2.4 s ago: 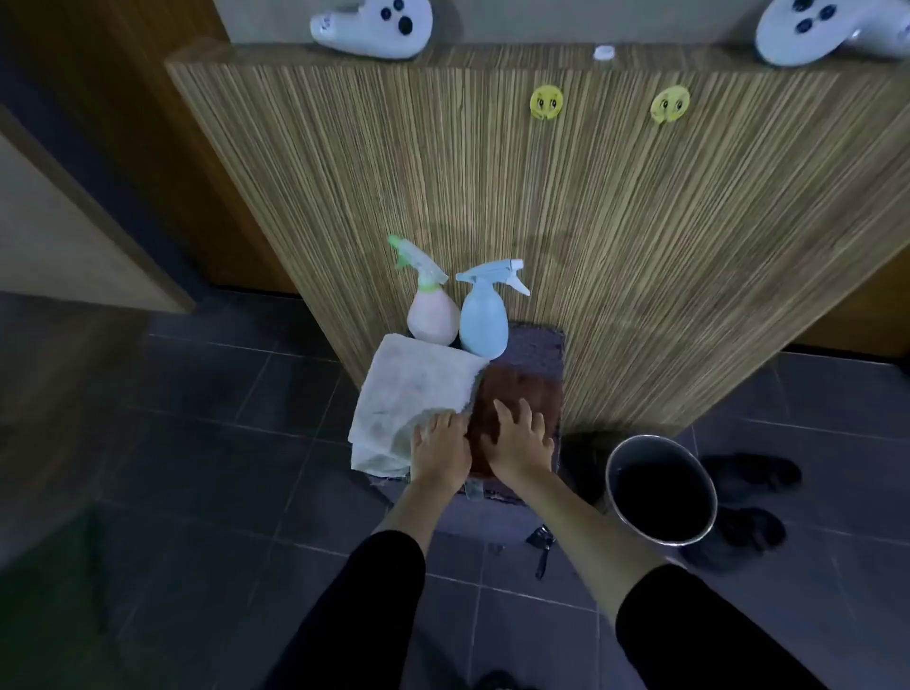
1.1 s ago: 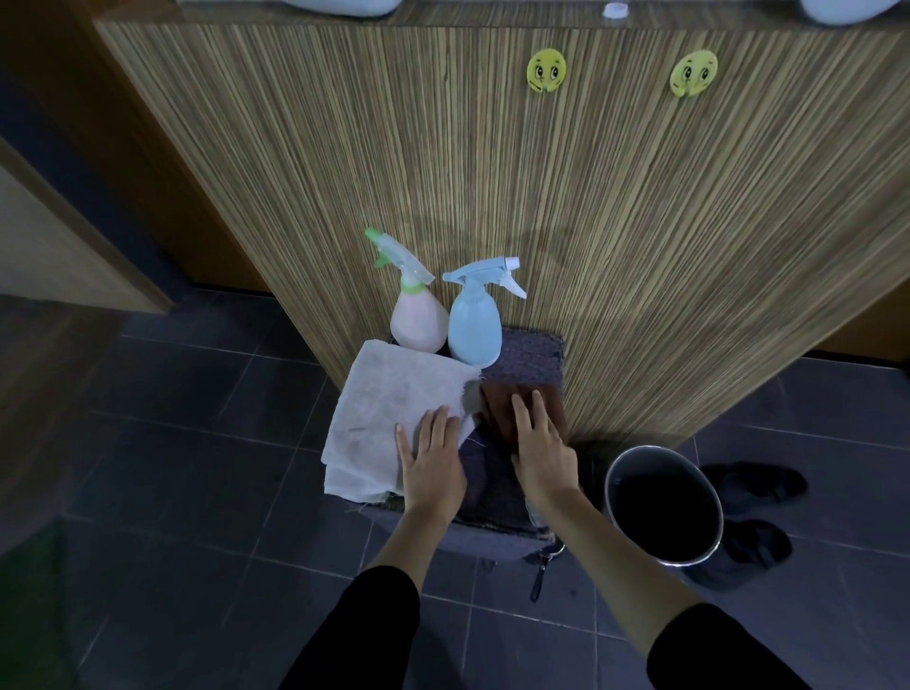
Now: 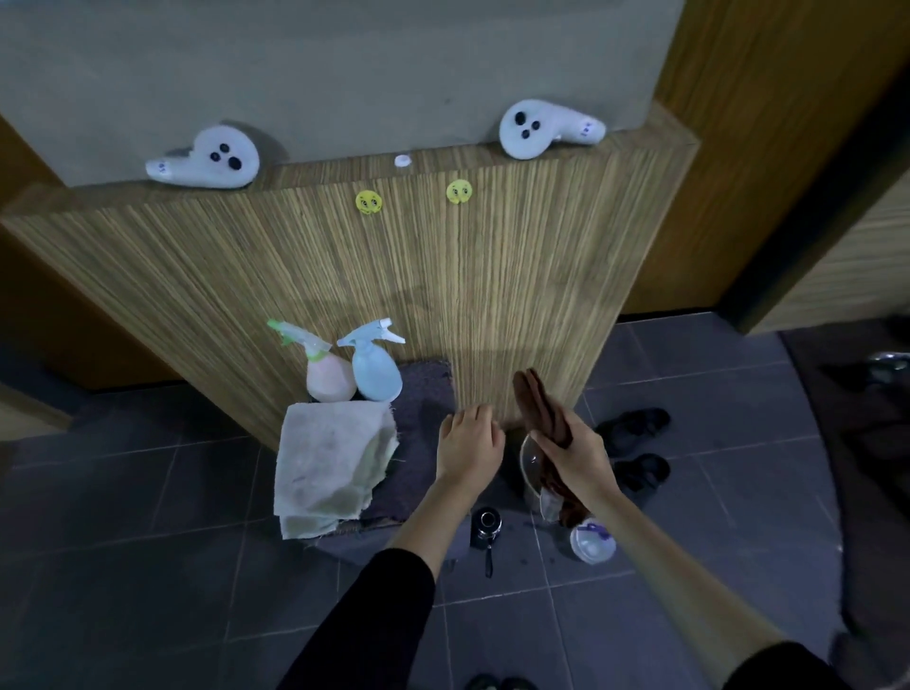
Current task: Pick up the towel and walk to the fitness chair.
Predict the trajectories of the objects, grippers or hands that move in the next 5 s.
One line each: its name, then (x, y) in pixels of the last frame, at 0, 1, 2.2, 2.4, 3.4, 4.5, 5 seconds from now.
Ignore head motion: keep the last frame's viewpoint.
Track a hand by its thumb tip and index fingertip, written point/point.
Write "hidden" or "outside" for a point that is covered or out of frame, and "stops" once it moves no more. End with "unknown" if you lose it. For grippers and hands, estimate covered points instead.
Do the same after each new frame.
brown towel: (545, 434) outside outside outside hidden hidden hidden
left hand: (492, 422)/(490, 413) (847, 489)/(820, 480) outside outside outside unknown
right hand: (534, 434)/(541, 394) (900, 554)/outside outside outside unknown

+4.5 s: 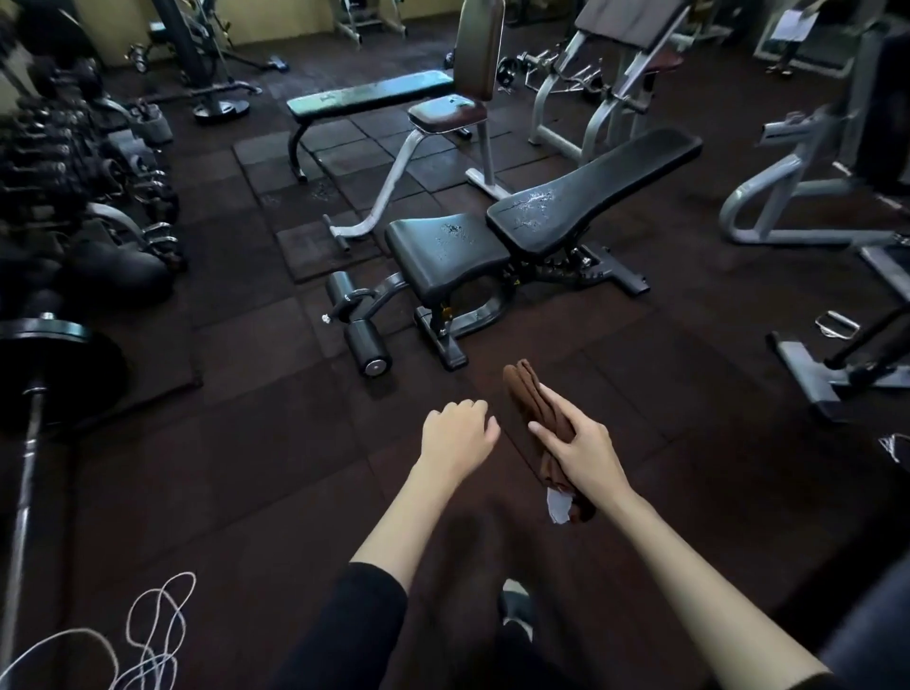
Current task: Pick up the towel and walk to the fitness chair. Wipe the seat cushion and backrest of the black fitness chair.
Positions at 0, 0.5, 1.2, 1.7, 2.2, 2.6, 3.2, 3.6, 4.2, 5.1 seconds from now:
brown towel: (545, 431) (559, 271) (521, 186) (494, 188) (466, 219) (444, 248) (438, 246) (442, 256) (433, 270) (434, 237)
left hand: (492, 413)/(479, 412) (515, 271)/(506, 279) (486, 196)/(482, 204) (467, 201)/(464, 208) (453, 239)/(449, 245) (441, 271)/(431, 270) (438, 275)/(426, 273) (435, 272)/(421, 272) (429, 281)/(418, 280) (433, 266)/(418, 267)
right hand: (531, 427)/(537, 383) (548, 268)/(552, 240) (514, 188)/(512, 167) (488, 191)/(478, 174) (461, 221)/(451, 208) (440, 257)/(431, 244) (436, 253)/(424, 252) (448, 266)/(435, 265) (448, 279)/(434, 281) (438, 244)/(425, 243)

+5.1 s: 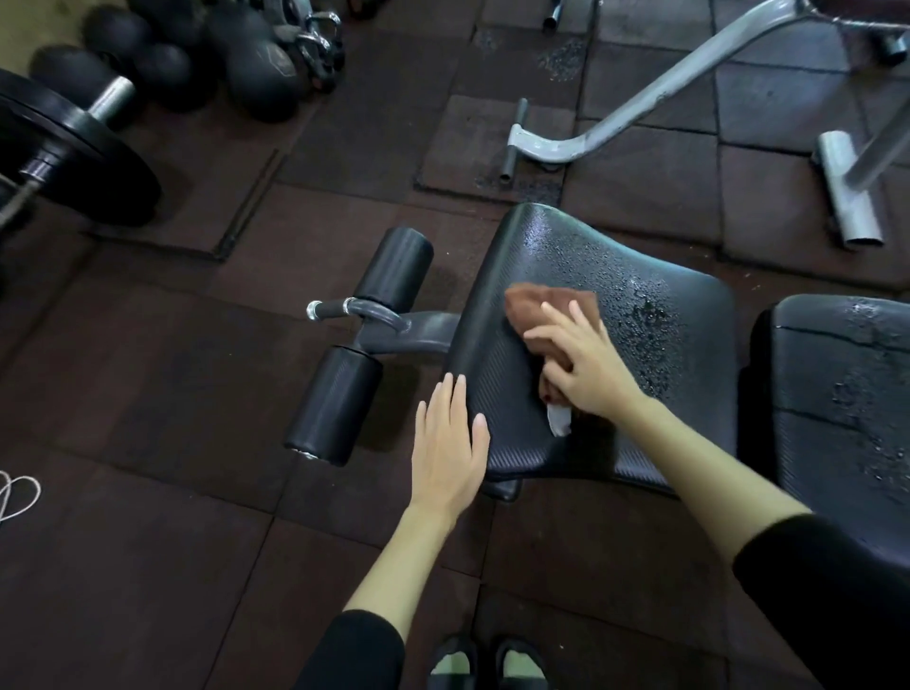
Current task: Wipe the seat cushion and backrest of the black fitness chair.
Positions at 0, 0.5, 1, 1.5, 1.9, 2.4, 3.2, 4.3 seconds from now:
brown towel: (552, 333) (582, 401) (619, 387) (724, 410) (635, 411) (643, 405) (701, 282) (641, 317)
left hand: (476, 416)/(458, 379) (521, 411)/(512, 374) (542, 401)/(540, 364) (554, 399)/(557, 362) (552, 398)/(557, 362) (563, 402)/(562, 366) (610, 353)/(608, 324) (559, 364)/(546, 330)
right hand: (542, 362)/(522, 331) (566, 438)/(556, 405) (578, 420)/(584, 386) (676, 423)/(685, 397) (630, 461)/(612, 425) (619, 443)/(615, 395) (690, 312)/(689, 261) (621, 349)/(618, 303)

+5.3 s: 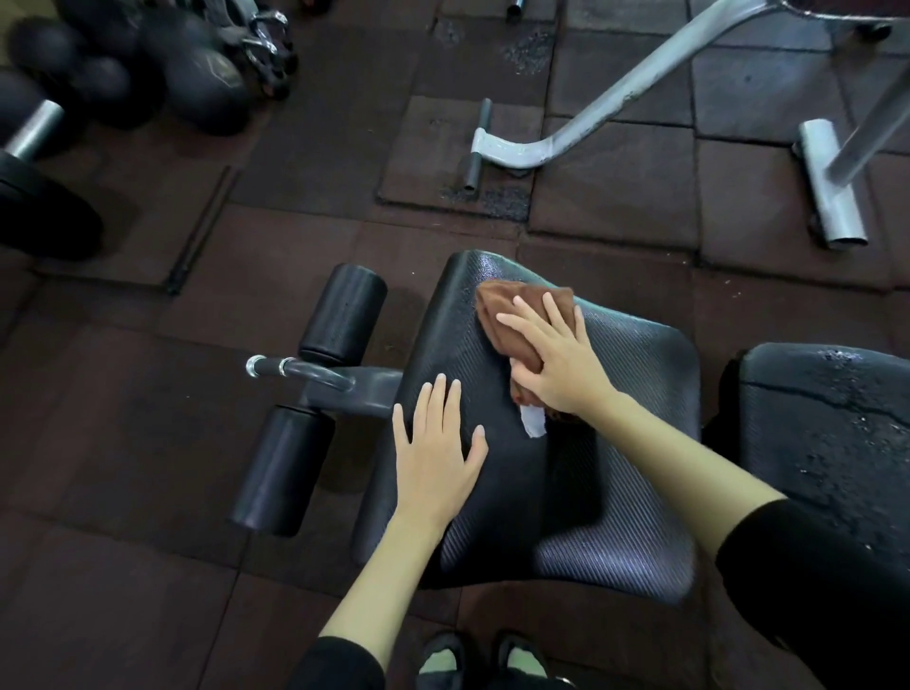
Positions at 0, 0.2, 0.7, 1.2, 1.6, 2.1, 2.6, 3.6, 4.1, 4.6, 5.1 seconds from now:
brown towel: (523, 329) (536, 296) (506, 338) (462, 328) (457, 275) (428, 381) (546, 296) (624, 488) (678, 504) (777, 563) outside
left hand: (474, 429)/(450, 388) (477, 430)/(452, 387) (467, 436)/(440, 392) (464, 443)/(417, 402) (464, 446)/(409, 406) (459, 484)/(399, 443) (462, 469)/(422, 417) (544, 495)/(531, 446) (582, 497)/(567, 449) (683, 529)/(662, 476) (801, 638)/(761, 556)
right hand: (515, 362)/(503, 314) (517, 317)/(516, 272) (498, 383)/(481, 349) (464, 374)/(447, 350) (459, 310)/(439, 293) (452, 439)/(429, 421) (532, 331)/(519, 306) (592, 533)/(592, 504) (658, 551)/(651, 516) (758, 583)/(765, 538) (883, 683)/outside

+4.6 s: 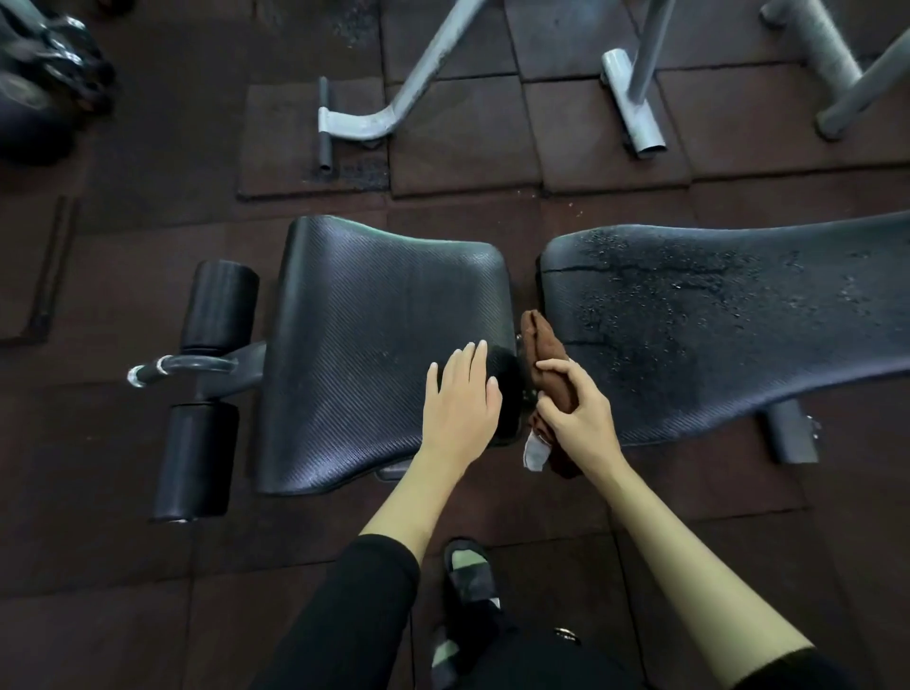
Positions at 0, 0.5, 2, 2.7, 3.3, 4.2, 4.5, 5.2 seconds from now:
brown towel: (549, 381) (617, 416) (675, 321) (660, 328) (616, 348) (564, 345) (577, 383) (591, 318)
left hand: (487, 380)/(476, 351) (552, 417)/(535, 379) (661, 424)/(601, 396) (639, 427)/(601, 395) (628, 435)/(575, 406) (614, 443)/(563, 423) (613, 434)/(560, 414) (611, 383)/(575, 356)
right hand: (543, 400)/(537, 367) (602, 427)/(620, 374) (686, 351)/(658, 315) (664, 366)/(639, 346) (645, 384)/(613, 368) (581, 378)/(556, 366) (619, 410)/(588, 404) (623, 347)/(591, 341)

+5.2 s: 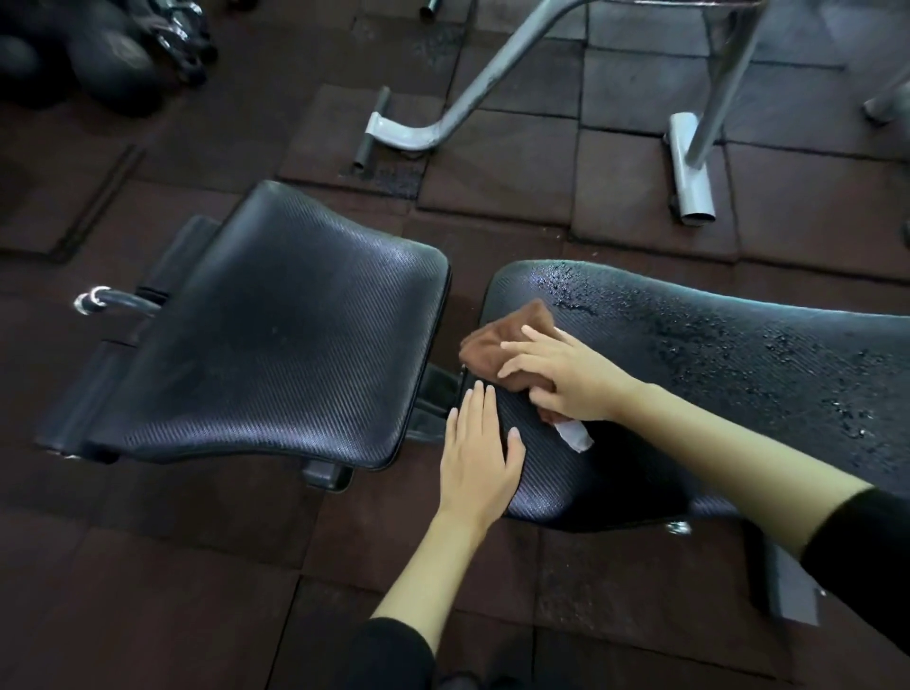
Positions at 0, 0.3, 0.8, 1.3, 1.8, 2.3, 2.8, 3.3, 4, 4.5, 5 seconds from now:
brown towel: (512, 350) (520, 278) (581, 286) (617, 288) (560, 273) (796, 315) (690, 342) (819, 409) (772, 428) (825, 429) (800, 425)
left hand: (510, 430)/(485, 390) (528, 395)/(502, 350) (531, 398)/(502, 354) (539, 361)/(513, 323) (530, 362)/(508, 325) (579, 367)/(566, 329) (570, 402)/(554, 364) (613, 440)/(600, 395) (621, 444)/(598, 396) (690, 472)/(675, 423) (690, 471)/(673, 422)
right hand: (538, 393)/(509, 378) (522, 308)/(500, 287) (572, 322)/(558, 292) (590, 321)/(586, 286) (550, 309)/(539, 282) (748, 350)/(756, 308) (636, 381)/(642, 344) (770, 458)/(773, 406) (758, 491)/(739, 443) (776, 480)/(774, 433) (779, 491)/(764, 457)

